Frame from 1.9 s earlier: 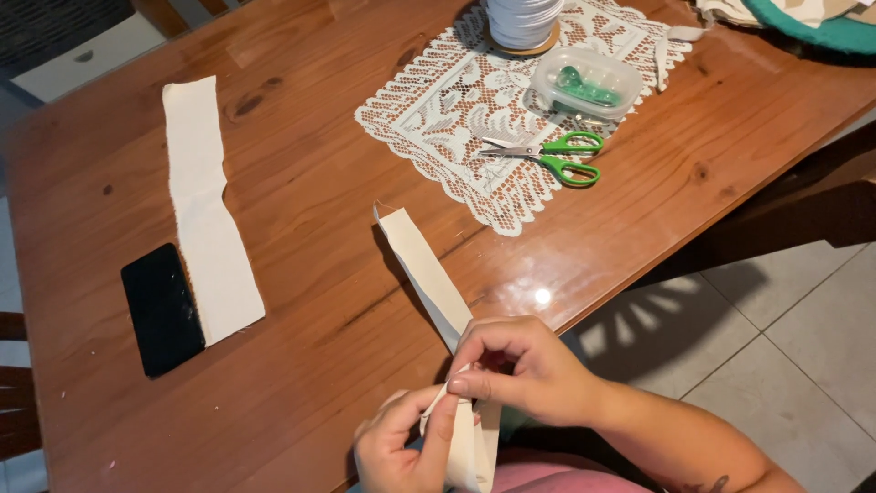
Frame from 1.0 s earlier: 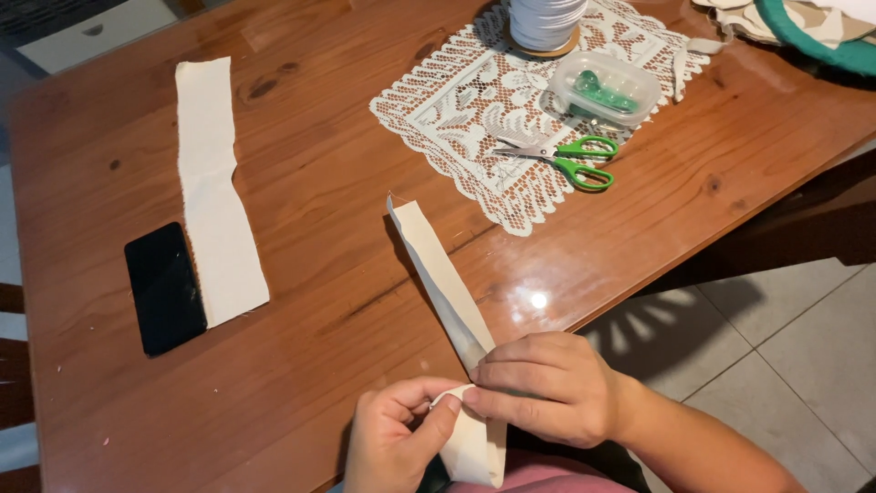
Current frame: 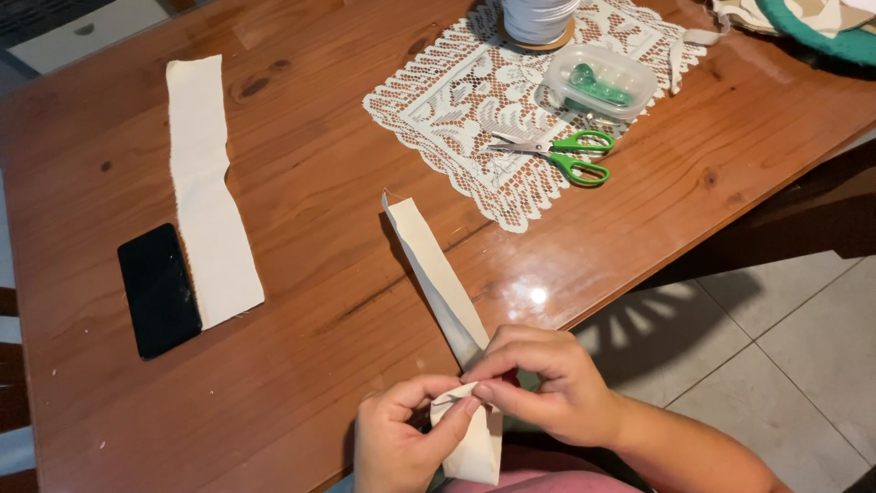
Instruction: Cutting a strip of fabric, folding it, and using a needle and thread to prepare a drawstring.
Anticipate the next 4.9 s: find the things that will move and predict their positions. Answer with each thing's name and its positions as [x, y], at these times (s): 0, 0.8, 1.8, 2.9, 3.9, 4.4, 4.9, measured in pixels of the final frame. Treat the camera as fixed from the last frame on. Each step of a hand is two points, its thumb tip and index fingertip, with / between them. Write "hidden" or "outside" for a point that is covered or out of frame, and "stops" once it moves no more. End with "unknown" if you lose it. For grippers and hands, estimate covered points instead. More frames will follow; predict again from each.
folded cream fabric strip: [464, 333] [462, 328] [460, 323] [487, 289] [518, 299] [523, 307] [517, 315]
sewing needle with white thread: [485, 352] [504, 315] outside [571, 305] [558, 330] [558, 322] [496, 374]
left hand: [475, 399]/[468, 395] [440, 371]/[436, 370] [433, 370]/[428, 366] [557, 346]/[547, 356] [543, 338]/[547, 337] [509, 358]/[514, 357] [485, 377]/[491, 372]
right hand: [475, 388]/[468, 383] [500, 173]/[511, 174] [533, 207]/[511, 205] [598, 332]/[580, 321] [579, 339]/[554, 313] [586, 314]/[580, 299] [534, 365]/[516, 348]

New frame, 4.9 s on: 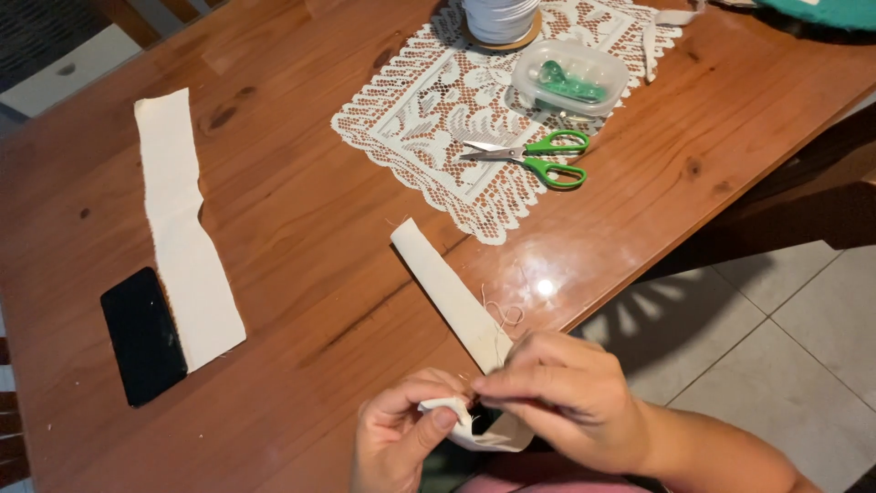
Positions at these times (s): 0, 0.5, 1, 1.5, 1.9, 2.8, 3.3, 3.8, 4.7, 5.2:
folded cream fabric strip: [483, 342] [485, 344] [486, 344] [479, 342] [473, 334] [493, 365] stops
sewing needle with white thread: [474, 400] [470, 412] [474, 409] [470, 409] [479, 398] [632, 171] [699, 100] [703, 81] [724, 79] [734, 89]
left hand: [452, 412]/[460, 405] [450, 416]/[459, 401] [458, 417]/[465, 405] [447, 417]/[452, 403] [473, 412]/[476, 407] [463, 444]/[473, 442] [459, 446]/[465, 444] [454, 445]/[462, 440] [449, 450]/[457, 446] [448, 452]/[456, 445]
right hand: [498, 400]/[478, 384] [482, 424]/[469, 409] [486, 419]/[477, 416] [478, 413]/[480, 416] [476, 406]/[468, 383] [663, 160]/[655, 167] [729, 87]/[728, 95] [736, 67]/[736, 72] [774, 43]/[763, 52] [789, 42]/[776, 57]

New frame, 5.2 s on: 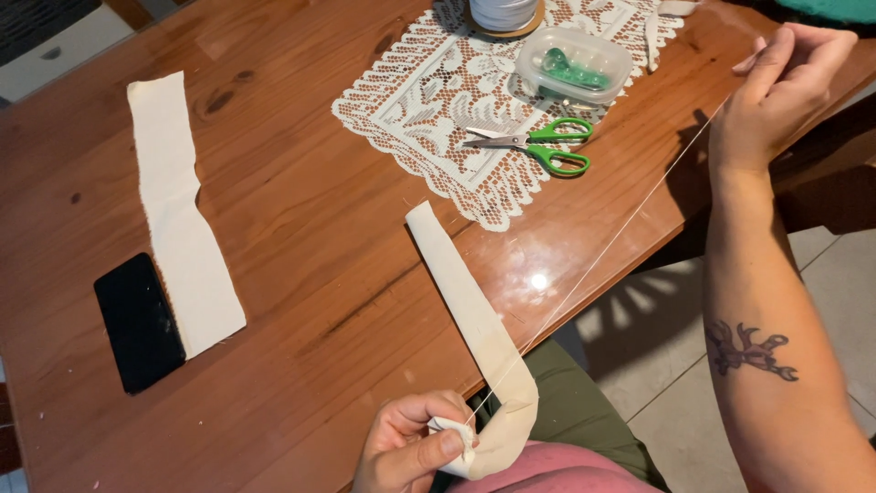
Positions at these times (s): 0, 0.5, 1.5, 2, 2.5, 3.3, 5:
folded cream fabric strip: [495, 353] [494, 352] [474, 324] [474, 324] [474, 325] [476, 326] [479, 365]
sewing needle with white thread: [746, 75] [747, 71] [468, 400] [467, 402] [465, 405] [469, 396] hidden
left hand: [458, 437]/[465, 431] [458, 440]/[467, 439] [462, 429]/[471, 421] [461, 426]/[471, 418] [459, 425]/[469, 419] [462, 419]/[473, 412] [405, 376]/[406, 381]
right hand: [798, 31]/[783, 46] [801, 32]/[789, 44] [492, 380]/[469, 384] [501, 385]/[469, 388] [497, 392]/[467, 394] [491, 388]/[471, 383] unknown

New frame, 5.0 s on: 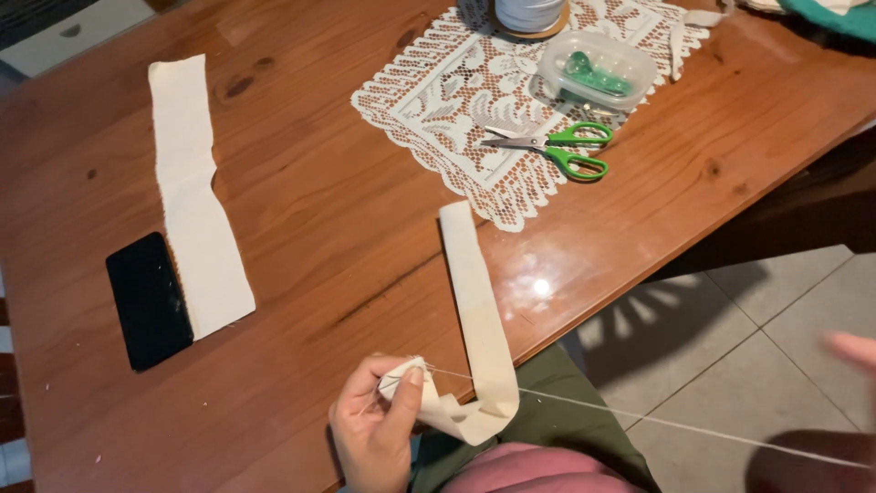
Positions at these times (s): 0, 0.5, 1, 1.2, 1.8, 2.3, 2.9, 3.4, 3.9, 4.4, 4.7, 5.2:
folded cream fabric strip: [491, 363] [484, 365] [484, 366] [492, 361] [488, 341] [489, 341] [489, 341] [489, 341] [490, 342] [491, 342] [492, 342] [490, 335]
sewing needle with white thread: hidden hidden [651, 331] [573, 341] [479, 380] [479, 380] [479, 382] [480, 384] [479, 391] [478, 391] [479, 392] [488, 390]
left hand: [416, 370]/[417, 375] [401, 374]/[402, 375] [419, 393]/[418, 379] [448, 406]/[452, 393] [461, 409]/[465, 395] [465, 406]/[470, 397] [468, 408]/[472, 403] [469, 408]/[473, 405] [470, 411]/[479, 405] [470, 410]/[477, 407] [472, 411]/[476, 408] [469, 414]/[472, 415]

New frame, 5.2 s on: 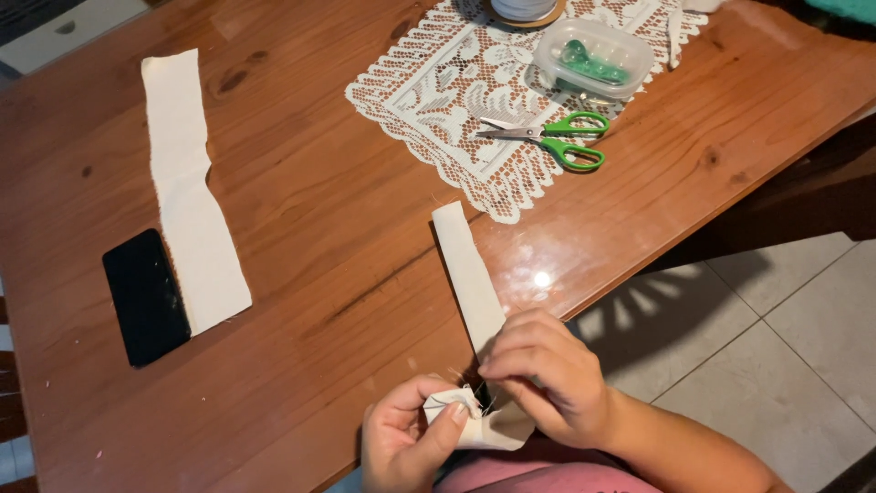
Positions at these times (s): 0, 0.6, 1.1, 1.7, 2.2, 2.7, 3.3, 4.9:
folded cream fabric strip: [485, 329] [482, 326] [494, 357] [491, 360] [493, 341] [495, 339] [497, 340] [496, 356]
sewing needle with white thread: [480, 383] [473, 381] [566, 361] [673, 338] [487, 387] [480, 390] [484, 391] [680, 418]
left hand: [463, 407]/[467, 409] [465, 398]/[471, 403] [442, 378]/[445, 384] [436, 380]/[441, 372] [458, 406]/[470, 399] [464, 401]/[478, 396] [467, 401]/[475, 397] [443, 374]/[448, 379]
right hand: [499, 381]/[483, 374] [494, 410]/[474, 388] unknown

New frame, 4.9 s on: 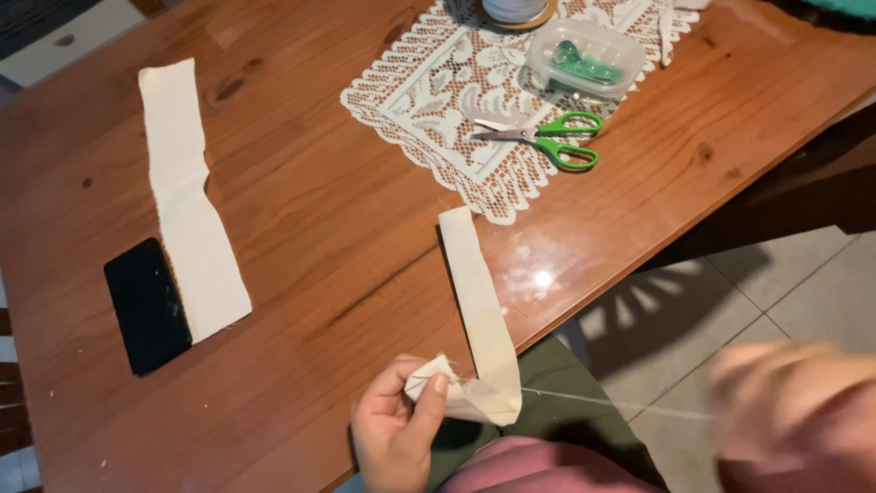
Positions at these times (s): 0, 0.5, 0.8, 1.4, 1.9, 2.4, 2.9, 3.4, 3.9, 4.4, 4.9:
folded cream fabric strip: [494, 356] [487, 364] [481, 377] [424, 379] [445, 327] [450, 333] [463, 329] [457, 333] [452, 330] [400, 333] [323, 340]
sewing needle with white thread: [671, 412] [582, 279] [557, 241] [521, 186] [494, 199] [454, 217] [454, 217] [474, 254] [494, 291] [514, 328] [493, 353]
left hand: [441, 375]/[446, 379] [426, 377]/[430, 377] [393, 377]/[392, 365] [318, 393]/[322, 383] [460, 366]/[462, 367] [463, 369]/[466, 375] [470, 372]/[472, 370] [455, 371]/[463, 367] [448, 376]/[444, 350] [332, 386]/[318, 349] [305, 358]/[257, 328]

